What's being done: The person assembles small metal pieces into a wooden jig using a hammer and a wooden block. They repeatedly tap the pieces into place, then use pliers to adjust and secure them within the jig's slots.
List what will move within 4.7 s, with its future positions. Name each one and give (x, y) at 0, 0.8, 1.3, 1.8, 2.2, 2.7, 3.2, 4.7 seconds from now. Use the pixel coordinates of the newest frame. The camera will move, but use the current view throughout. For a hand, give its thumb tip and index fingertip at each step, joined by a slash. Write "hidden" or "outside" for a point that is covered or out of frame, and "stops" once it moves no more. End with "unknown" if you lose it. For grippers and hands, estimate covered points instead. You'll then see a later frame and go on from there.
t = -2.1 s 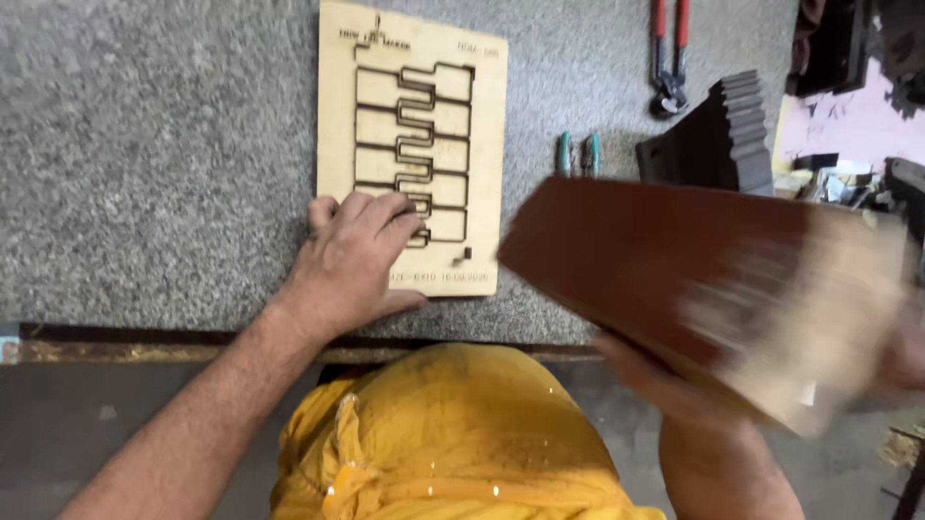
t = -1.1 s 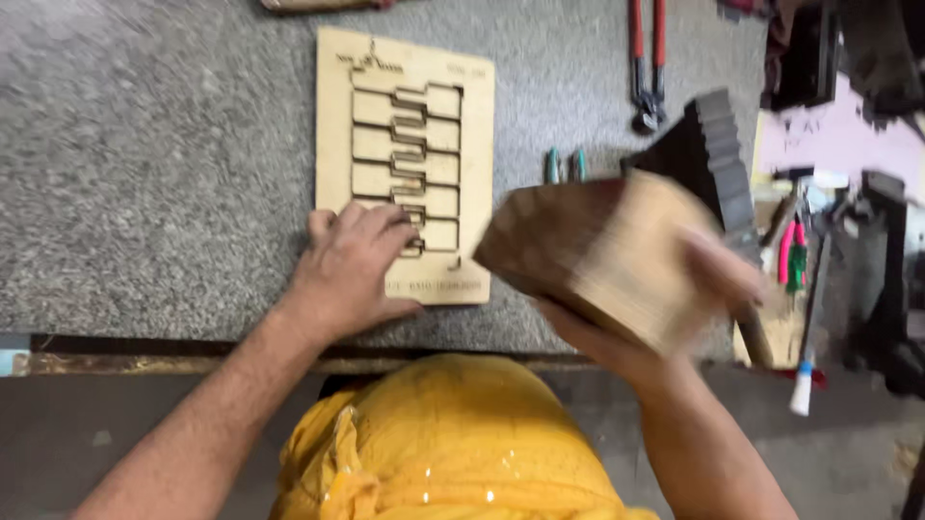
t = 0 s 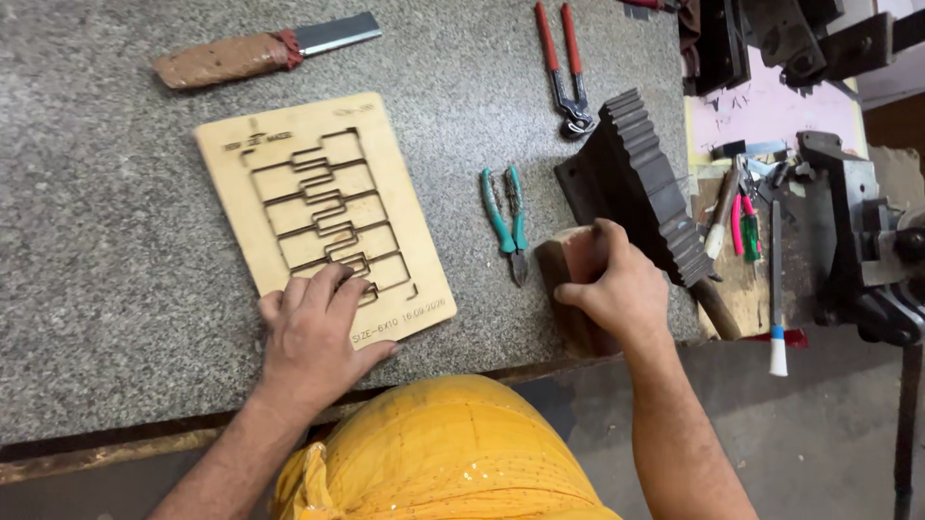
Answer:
wooden jig board with metal strips: (325, 224) (332, 233) (335, 237) (336, 230) (343, 215) (352, 200) (354, 206) (352, 208)
reddish-brown wooden block: (581, 286) (580, 255) stops
teal-handled cutting pliers: (507, 224) (499, 218) (556, 160) (511, 150) (502, 149) (500, 150) (500, 146) (513, 150)
left hand: (393, 355)/(362, 279) (411, 323)/(394, 267) (399, 333)/(385, 276) (402, 307)/(388, 255) (406, 279)/(383, 228) (364, 228)/(343, 176) (368, 230)/(342, 188) (367, 235)/(338, 186)
right hand: (560, 292)/(600, 220) (492, 225)/(506, 180) (561, 164)/(576, 143) (532, 169)/(543, 132) (518, 163)/(540, 121) (507, 153)/(542, 121) (492, 152)/(538, 117) (516, 146)/(559, 120)

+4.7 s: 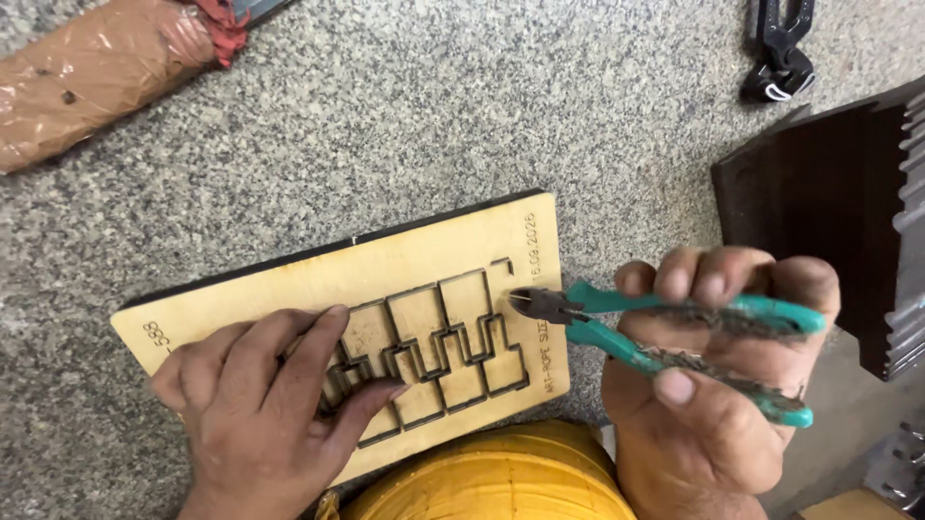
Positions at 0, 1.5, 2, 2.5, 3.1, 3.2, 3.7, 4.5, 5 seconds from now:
teal-handled cutting pliers: (653, 335) (590, 308) (598, 310) (637, 332) (599, 313) (598, 312) (598, 314) (594, 325) (673, 367)
left hand: (393, 395)/(336, 322) (361, 395)/(326, 339) (360, 394)/(326, 342) (360, 396)/(324, 340) (360, 394)/(327, 343) (361, 394)/(326, 343) (364, 393)/(328, 340) (366, 395)/(326, 342) (366, 395)/(320, 344)
right hand: (669, 383)/(776, 298) (604, 369)/(695, 279) (620, 354)/(694, 331) (660, 388)/(769, 318) (607, 377)/(725, 280) (609, 377)/(727, 281) (606, 371)/(706, 326) (626, 366)/(705, 356) (713, 410)/(815, 393)

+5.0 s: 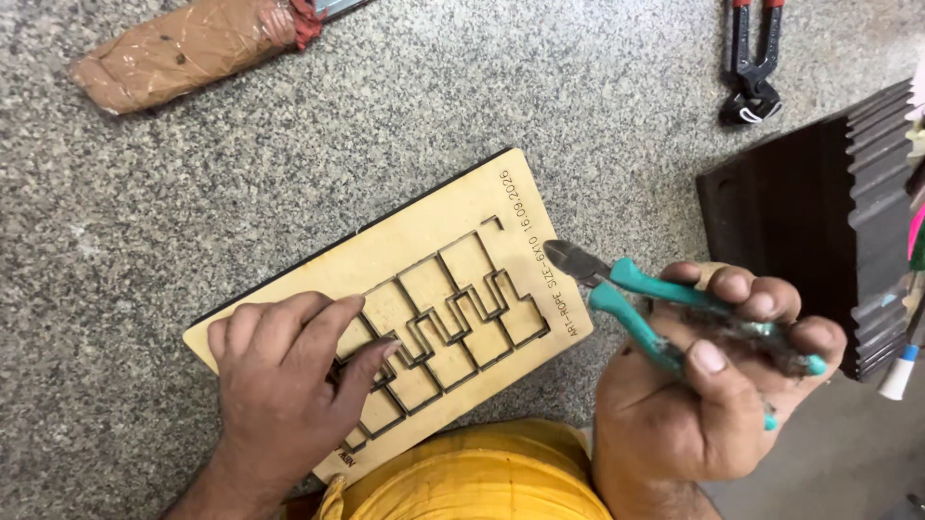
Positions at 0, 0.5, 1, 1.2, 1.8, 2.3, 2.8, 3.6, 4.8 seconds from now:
wooden jig board with metal strips: (393, 315) (394, 331) (400, 347) (401, 338) (403, 342) (408, 345) (414, 363) (379, 336) (399, 327)
teal-handled cutting pliers: (672, 318) (677, 335) (675, 346) (655, 330) (572, 297) (597, 289) (677, 329) (619, 378) (542, 423)
left hand: (390, 353)/(357, 297) (397, 359)/(357, 307) (377, 362)/(336, 322) (375, 355)/(341, 321) (376, 355)/(347, 323) (378, 354)/(351, 321) (406, 362)/(396, 312) (497, 451)/(497, 406) (466, 445)/(434, 390)
right hand: (706, 351)/(787, 332) (709, 366)/(790, 328) (702, 377)/(761, 359) (687, 377)/(744, 358) (579, 349)/(666, 284) (639, 320)/(710, 249) (700, 348)/(755, 310) (603, 446)/(652, 377) (565, 469)/(580, 450)

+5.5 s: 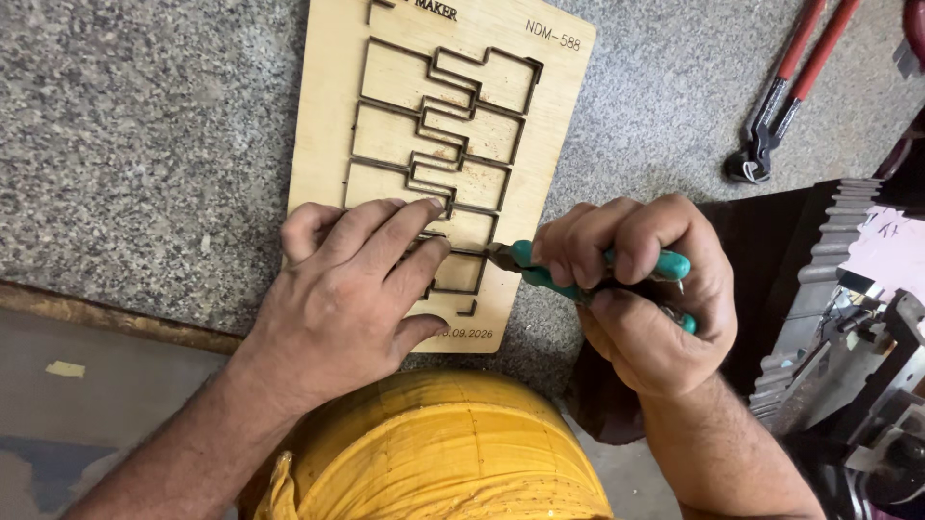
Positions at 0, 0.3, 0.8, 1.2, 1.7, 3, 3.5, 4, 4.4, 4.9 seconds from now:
wooden jig board with metal strips: (428, 170) (432, 177) (435, 172) (404, 152) (414, 189) (430, 152) (448, 145) (435, 113) stops
reddish-brown wooden block: (607, 390) (607, 390) (607, 390) (607, 390) (759, 428) (655, 357) (650, 232) stops
teal-handled cutting pliers: (585, 274) (587, 279) (620, 250) (598, 186) (598, 186) (598, 186) (614, 163) (712, 186) (687, 137) (693, 111)
left hand: (441, 338)/(437, 253) (444, 337)/(439, 252) (444, 333)/(441, 250) (454, 327)/(442, 241) (427, 346)/(438, 230) (430, 305)/(445, 215) (428, 296)/(461, 203) (473, 221)/(492, 144) (479, 215)/(492, 141) (477, 225)/(492, 147)
right hand: (608, 301)/(639, 281) (616, 296)/(646, 253) (630, 252)/(673, 247) (630, 324)/(728, 281) (679, 424)/(879, 447) (617, 323)/(672, 265) (592, 208)/(615, 162) (701, 271)/(729, 258) (668, 222)/(668, 218) (642, 198)/(643, 150)

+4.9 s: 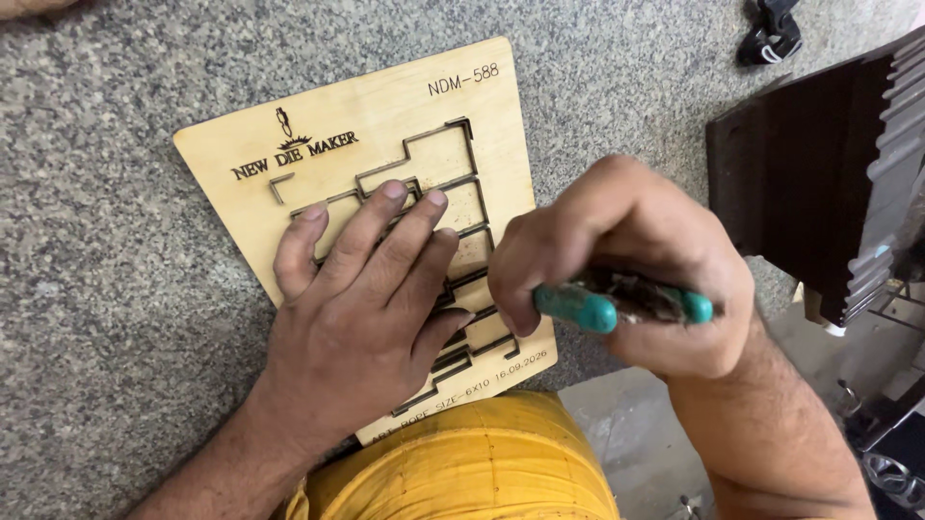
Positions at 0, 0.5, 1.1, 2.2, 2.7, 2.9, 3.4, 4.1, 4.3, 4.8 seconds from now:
wooden jig board with metal strips: (382, 240) (383, 245) (381, 245) (382, 248) (383, 243) (384, 242) (385, 250) (385, 258) (385, 256) (387, 251)
teal-handled cutting pliers: (607, 303) (619, 265) (642, 295) (645, 228) (586, 186) (597, 185) (615, 241) (693, 177) (680, 151) (608, 91)
right hand: (605, 314)/(583, 289) (631, 282)/(562, 262) (639, 300)/(646, 320) (669, 269)/(721, 237) (616, 225)/(637, 171) (611, 223)/(612, 196) (600, 260)/(605, 276) (708, 212)/(814, 55) (696, 191)/(812, 19) (633, 144)/outside

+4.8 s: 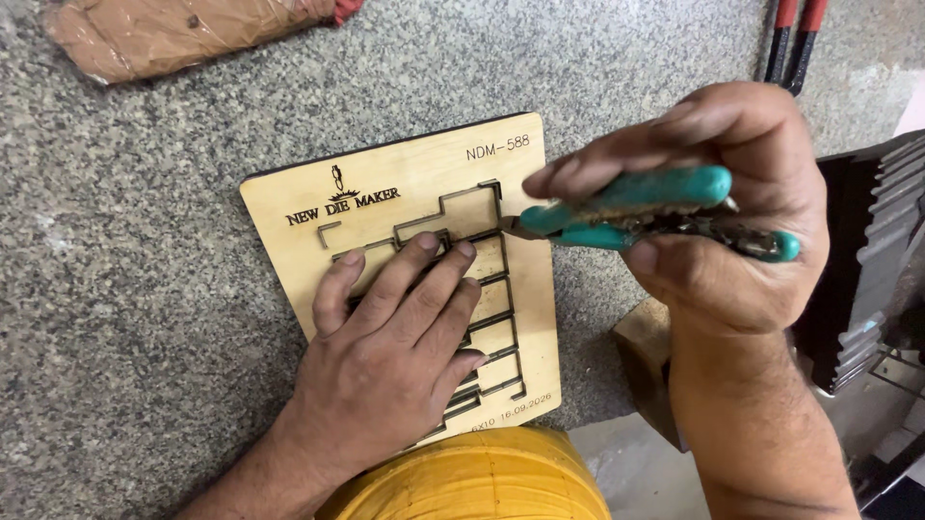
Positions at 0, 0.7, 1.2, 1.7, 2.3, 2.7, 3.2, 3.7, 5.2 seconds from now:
teal-handled cutting pliers: (643, 220) (694, 207) (696, 327) (673, 361) (663, 232) (652, 209) (660, 237) (610, 203) (672, 262)
right hand: (651, 235)/(681, 130) (707, 228)/(746, 120) (707, 357)/(753, 332) (668, 378)/(709, 373) (685, 274)/(719, 257) (652, 230)/(659, 187) (642, 246)/(624, 255) (623, 217)/(554, 230) (677, 263)/(702, 256)

